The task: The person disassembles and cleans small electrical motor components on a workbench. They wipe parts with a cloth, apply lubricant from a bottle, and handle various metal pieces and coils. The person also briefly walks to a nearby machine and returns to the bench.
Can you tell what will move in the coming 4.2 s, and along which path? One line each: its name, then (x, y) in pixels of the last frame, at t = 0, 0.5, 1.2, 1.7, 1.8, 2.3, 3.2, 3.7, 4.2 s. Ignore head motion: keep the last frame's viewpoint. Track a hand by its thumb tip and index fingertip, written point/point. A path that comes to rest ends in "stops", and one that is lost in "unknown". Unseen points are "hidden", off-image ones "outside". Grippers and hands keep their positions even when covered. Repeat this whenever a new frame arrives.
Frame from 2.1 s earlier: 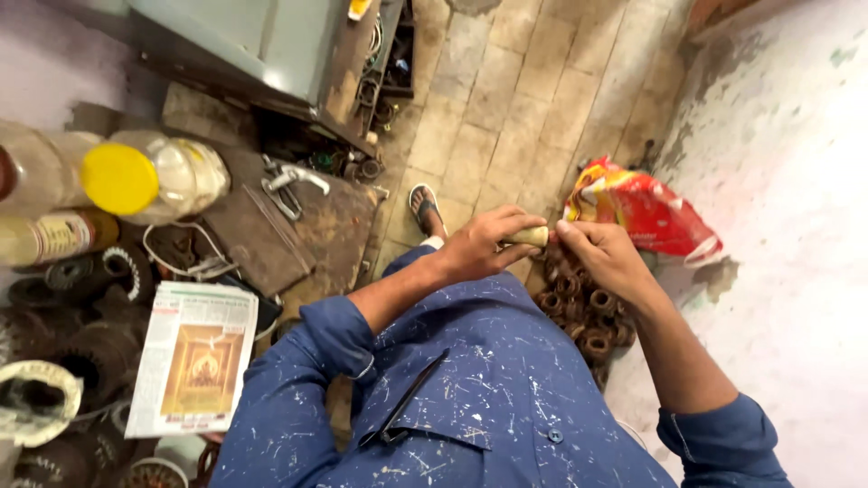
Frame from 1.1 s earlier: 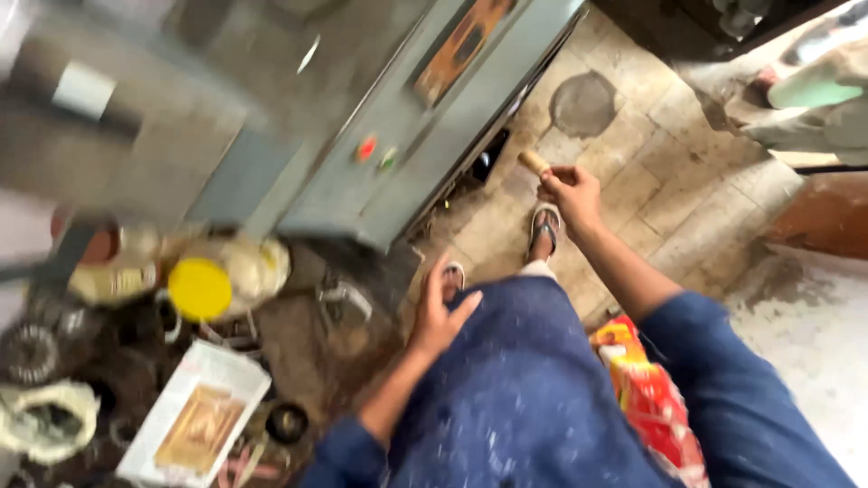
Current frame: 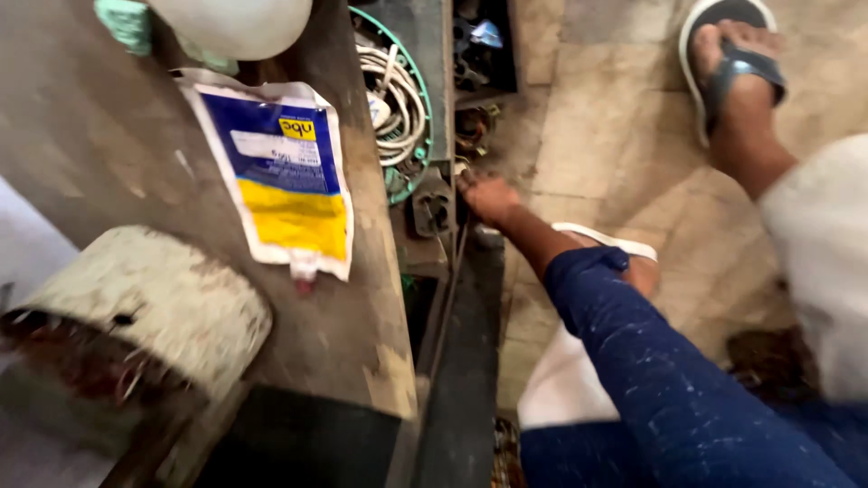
right hand: (469, 199)/(468, 192) (530, 226)/(532, 187) unknown

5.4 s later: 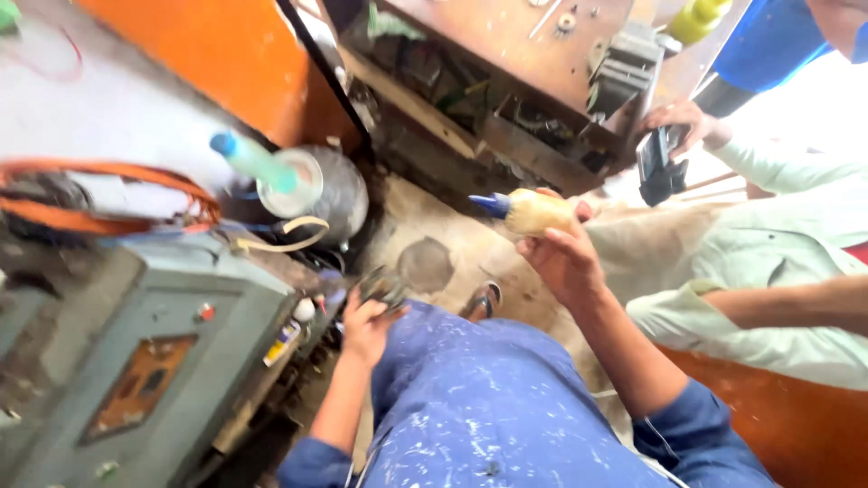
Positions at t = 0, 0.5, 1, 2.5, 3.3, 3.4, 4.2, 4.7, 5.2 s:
oil bottle with blue nozzle: (534, 213) (643, 102) (605, 15) outside outside outside outside outside outside
round black motor end cap: (382, 289) (554, 103) (545, 32) (577, 15) (579, 13) (578, 13) stops
left hand: (380, 308)/(378, 275) (530, 129)/(549, 118) (525, 63)/(552, 63) (554, 41)/(578, 46) (554, 35)/(577, 42) (555, 35)/(578, 41) (551, 30)/(574, 37) stops
right hand: (551, 235)/(540, 193) (630, 140)/(684, 108) (598, 68)/(661, 41) (626, 32)/outside (617, 32)/outside (614, 30)/outside (611, 19)/outside (628, 27)/outside (620, 14)/outside

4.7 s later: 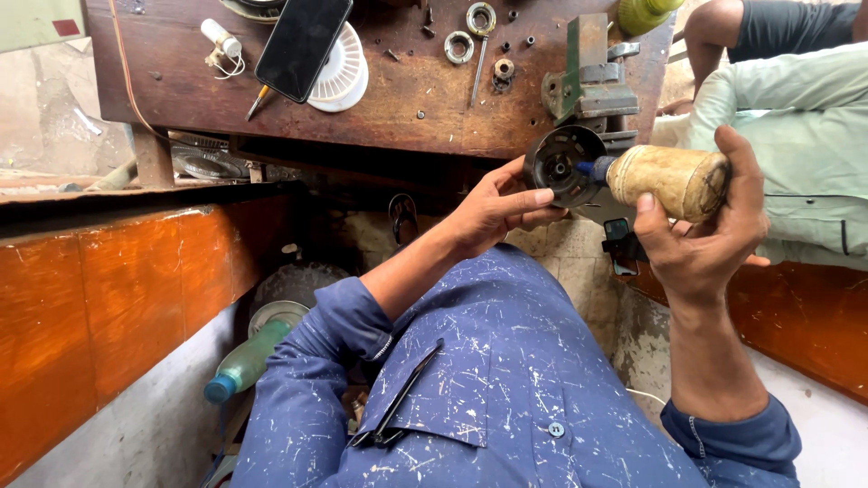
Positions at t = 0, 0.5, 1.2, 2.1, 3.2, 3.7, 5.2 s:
oil bottle with blue nozzle: (665, 182) (650, 172) (616, 131) outside outside stops
round black motor end cap: (566, 165) (565, 167) (470, 146) (429, 121) (435, 101) (434, 105) (424, 99)
silver metal retaining ring: (458, 47) (458, 47) (458, 47) (458, 47) (452, 130) (443, 100) (422, 99)
left hand: (546, 198)/(560, 165) (546, 195)/(562, 163) (457, 170)/(467, 136) (425, 142)/(411, 117) (439, 137)/(443, 139) (422, 127)/(407, 117) (415, 128)/(407, 124)
right hand: (652, 198)/(716, 136) (640, 191)/(706, 127) (649, 147)/(613, 120) outside (455, 147)/(461, 112) (447, 124)/(454, 86) (434, 115)/(437, 91)

